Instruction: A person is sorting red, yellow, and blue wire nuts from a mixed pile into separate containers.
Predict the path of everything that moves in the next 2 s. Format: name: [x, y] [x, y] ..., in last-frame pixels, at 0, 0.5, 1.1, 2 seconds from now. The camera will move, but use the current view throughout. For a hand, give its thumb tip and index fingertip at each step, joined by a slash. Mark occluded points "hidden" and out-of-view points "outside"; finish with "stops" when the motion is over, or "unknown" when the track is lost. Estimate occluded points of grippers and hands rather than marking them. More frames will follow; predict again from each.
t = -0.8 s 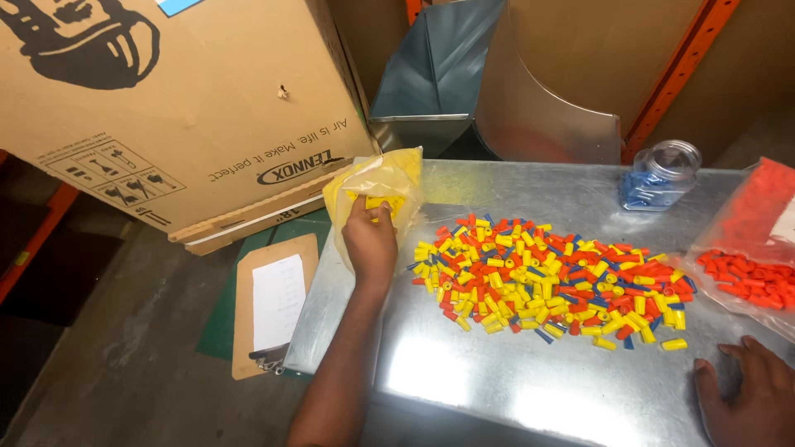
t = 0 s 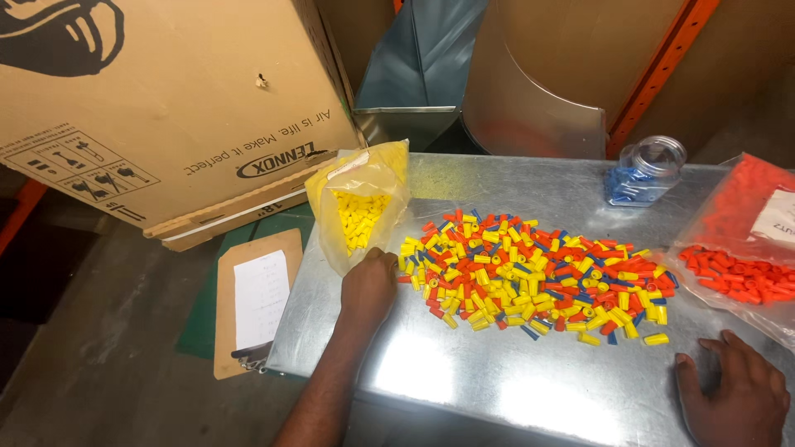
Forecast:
blue wire nut: [398, 257] [399, 253] [628, 178] hidden
left hand: [395, 266]/[396, 263] [394, 259]/[394, 257] [634, 183]/[632, 173] [424, 233]/[417, 223]

